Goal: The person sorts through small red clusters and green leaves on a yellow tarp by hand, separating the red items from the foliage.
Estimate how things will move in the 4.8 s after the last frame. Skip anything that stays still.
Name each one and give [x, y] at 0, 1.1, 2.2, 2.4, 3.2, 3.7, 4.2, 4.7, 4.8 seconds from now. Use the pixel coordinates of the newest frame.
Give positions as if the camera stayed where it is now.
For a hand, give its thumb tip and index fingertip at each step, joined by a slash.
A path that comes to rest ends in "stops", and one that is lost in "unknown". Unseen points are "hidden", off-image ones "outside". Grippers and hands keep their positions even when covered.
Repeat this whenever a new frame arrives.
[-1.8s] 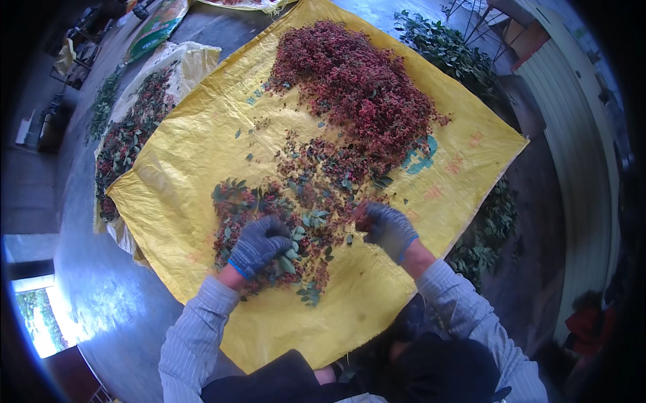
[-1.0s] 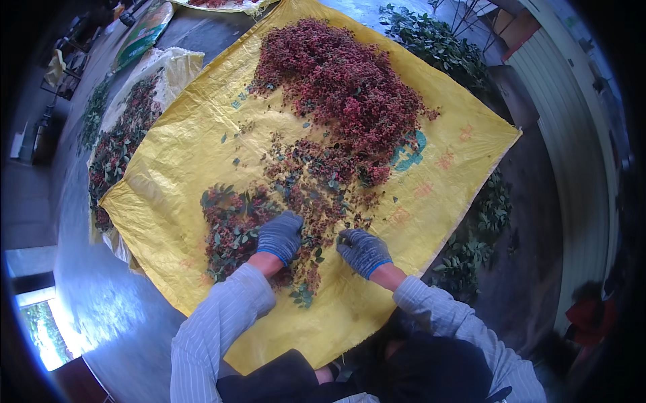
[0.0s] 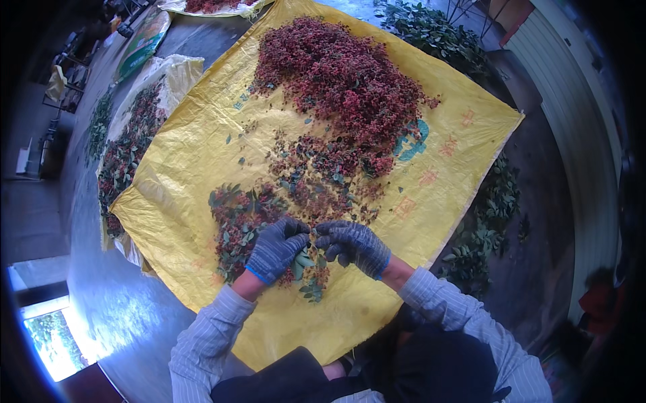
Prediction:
green leafy sprig with red berries: [312, 289] [313, 290] [314, 276] [308, 274] [309, 267] [309, 271] [323, 291] [322, 299] [322, 294]
left hand: [305, 237]/[304, 232] [314, 289]/[300, 281] [324, 282]/[328, 280] [320, 281]/[323, 278] [314, 274]/[318, 277] [314, 280]/[318, 282] [327, 306]/[333, 296] [325, 310]/[331, 305] [324, 304]/[329, 299]
right hand: [333, 233]/[320, 229] [334, 259]/[327, 251] [328, 284]/[330, 282] [325, 288]/[324, 286] [328, 279]/[328, 272] [327, 278]/[330, 273] [340, 268]/[335, 251] [349, 261]/[346, 259] [353, 259]/[350, 256]

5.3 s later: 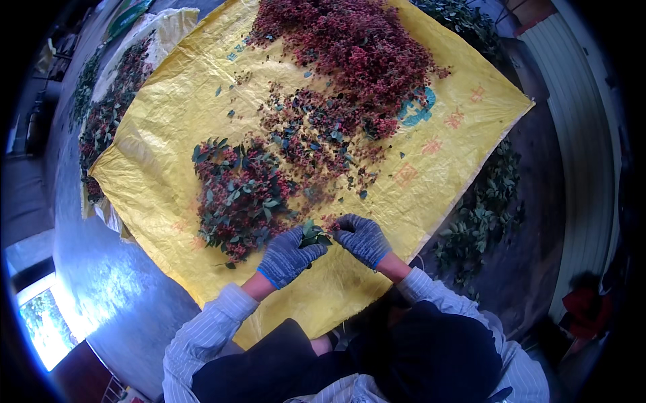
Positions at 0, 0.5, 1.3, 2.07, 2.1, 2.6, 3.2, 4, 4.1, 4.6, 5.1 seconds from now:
green leafy sprig with red berries: [311, 236] [305, 234] [310, 240] [484, 223] [491, 230] hidden hidden hidden hidden hidden hidden
small red cluster with two leaves: [327, 230] [325, 231] [322, 242] hidden hidden hidden hidden hidden hidden hidden hidden
dark green leaf sprig: hidden hidden hidden hidden hidden hidden hidden [322, 240] [322, 240] [322, 240] [338, 217]
left hand: [322, 246]/[322, 237] [311, 241]/[310, 238] [317, 250]/[321, 253] [456, 254]/[466, 223] [471, 269]/[480, 233] [324, 223]/[321, 216] [269, 281]/[270, 275] [274, 251]/[280, 244] [281, 232]/[290, 224] [334, 180]/[328, 172] [309, 222]/[308, 203]
right hand: [337, 233]/[337, 226] [328, 237]/[330, 239] [326, 247]/[329, 243] [329, 251]/[326, 239] [326, 251]/[322, 240] [327, 255]/[334, 247] [258, 188]/[264, 168] [359, 245]/[355, 231] [366, 251]/[364, 239] [360, 249]/[359, 242] [347, 226]/[347, 232]

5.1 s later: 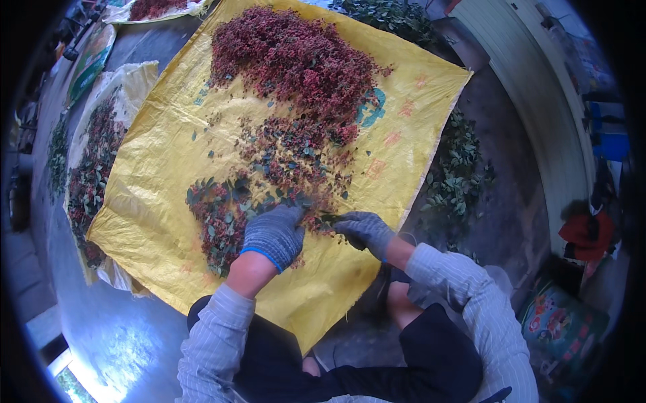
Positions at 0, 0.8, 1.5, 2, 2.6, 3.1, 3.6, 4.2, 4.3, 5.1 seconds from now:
pile of mixed leaves and red clusters: [227, 222] [227, 222] [227, 222] [230, 222] [238, 214] stops
dark green leaf sprig: [327, 219] [359, 228] [377, 224] hidden hidden hidden hidden hidden hidden hidden
small green leaf sprig: hidden hidden hidden hidden hidden [337, 232] [360, 229] [449, 213] hidden hidden
left hand: [305, 229]/[300, 214] [344, 246]/[343, 242] [338, 262]/[348, 248] [281, 217]/[280, 210] [296, 234]/[291, 222] [333, 240]/[329, 229] [341, 230]/[339, 230] [320, 221]/[313, 210] [315, 198]/[308, 186] [342, 219]/[345, 213]
right hand: [337, 225]/[338, 230] [359, 229]/[357, 238] [378, 228]/[383, 224] [382, 219]/[382, 212] [327, 230]/[324, 224] [348, 227]/[348, 226] [362, 220]/[361, 218] [452, 200]/[445, 199] [457, 201]/[452, 201] [373, 207]/[372, 193]

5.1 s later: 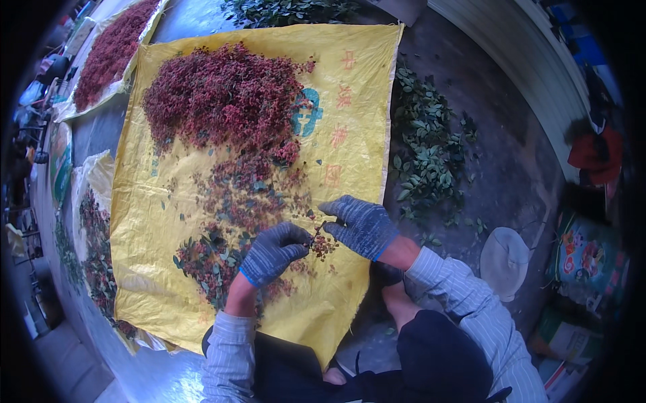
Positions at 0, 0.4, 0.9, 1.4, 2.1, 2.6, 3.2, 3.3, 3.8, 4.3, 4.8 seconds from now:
twig with red berries: [321, 242] [311, 239] [305, 237] [309, 257] [318, 229] [309, 239] [339, 242] hidden hidden hidden hidden
left hand: [305, 248]/[307, 239] [296, 238]/[297, 224] [297, 238]/[299, 235] [298, 247]/[302, 241] [292, 245]/[289, 239] [308, 252]/[305, 240] [284, 249]/[274, 231] [267, 251]/[256, 228] [240, 249]/[230, 229] [172, 251]/[174, 244] [177, 261]/[168, 255]
right hand: [329, 228]/[325, 213] [328, 240]/[329, 230] [325, 246]/[322, 238] [322, 263]/[320, 269] [327, 242]/[323, 244] [319, 246]/[316, 251] [343, 236]/[337, 240] [370, 223]/[366, 220] [434, 197]/[430, 198] [420, 209]/[418, 209] [376, 215]/[373, 220]

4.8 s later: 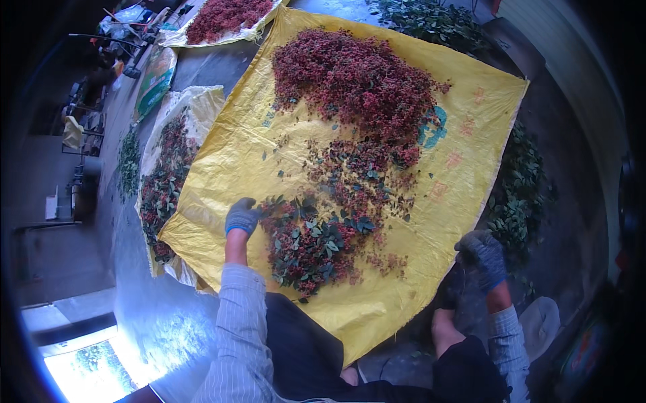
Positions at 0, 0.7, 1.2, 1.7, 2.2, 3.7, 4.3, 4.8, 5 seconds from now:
pile of mixed leaves and red clusters: [308, 244] [313, 243] [373, 245] [473, 218] stops
loose red clusters with leaf bits: [358, 176] [358, 176] [358, 176] [358, 176] [358, 176] [412, 156] [430, 152] stops
left hand: [257, 209]/[248, 200] [301, 194]/[296, 185] [380, 216]/[379, 221] [368, 239]/[373, 234] [372, 235]/[369, 224] [416, 174]/[415, 155] [396, 143]/[397, 127] [396, 167]/[382, 167] [395, 172]/[386, 171]
right hand: [468, 238]/[463, 242] [397, 273]/[395, 274] [409, 237]/[407, 227] [420, 243]/[417, 240] [414, 255]/[410, 251] [432, 169]/[431, 159] [439, 223]/[436, 217] [440, 230]/[436, 225] [441, 231]/[437, 227]

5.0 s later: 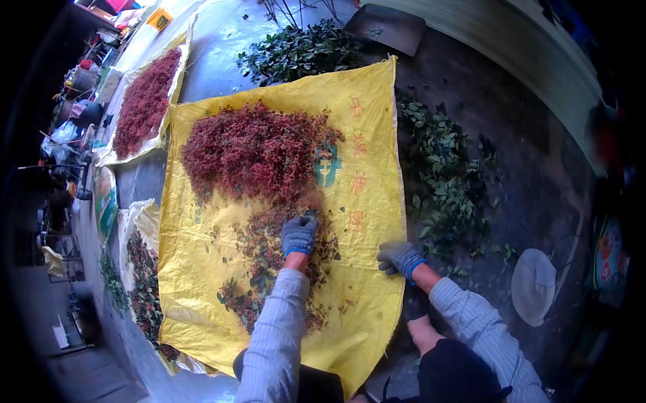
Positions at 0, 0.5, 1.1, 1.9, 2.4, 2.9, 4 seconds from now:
pile of mixed leaves and red clusters: [257, 300] [257, 300] [257, 300] [257, 300] [257, 300] [257, 300] [277, 301]
loose red clusters with leaf bits: [295, 214] [295, 214] [289, 219] [280, 189] [300, 161] hidden hidden
sprig of pointed green leaves: [308, 215] [346, 260] [395, 236] [403, 240] [400, 243] [405, 245] [409, 248]
left hand: [312, 222]/[306, 223] [351, 276]/[347, 273] [291, 215]/[281, 210] [274, 195]/[264, 191] [290, 167]/[291, 159] [301, 232]/[295, 232] [296, 283]/[289, 281]
right hand: [380, 251]/[379, 247] [349, 266]/[351, 270] [389, 242]/[387, 246] [395, 247]/[393, 251] [395, 250]/[394, 255] [401, 253]/[399, 256] [406, 254]/[404, 257]

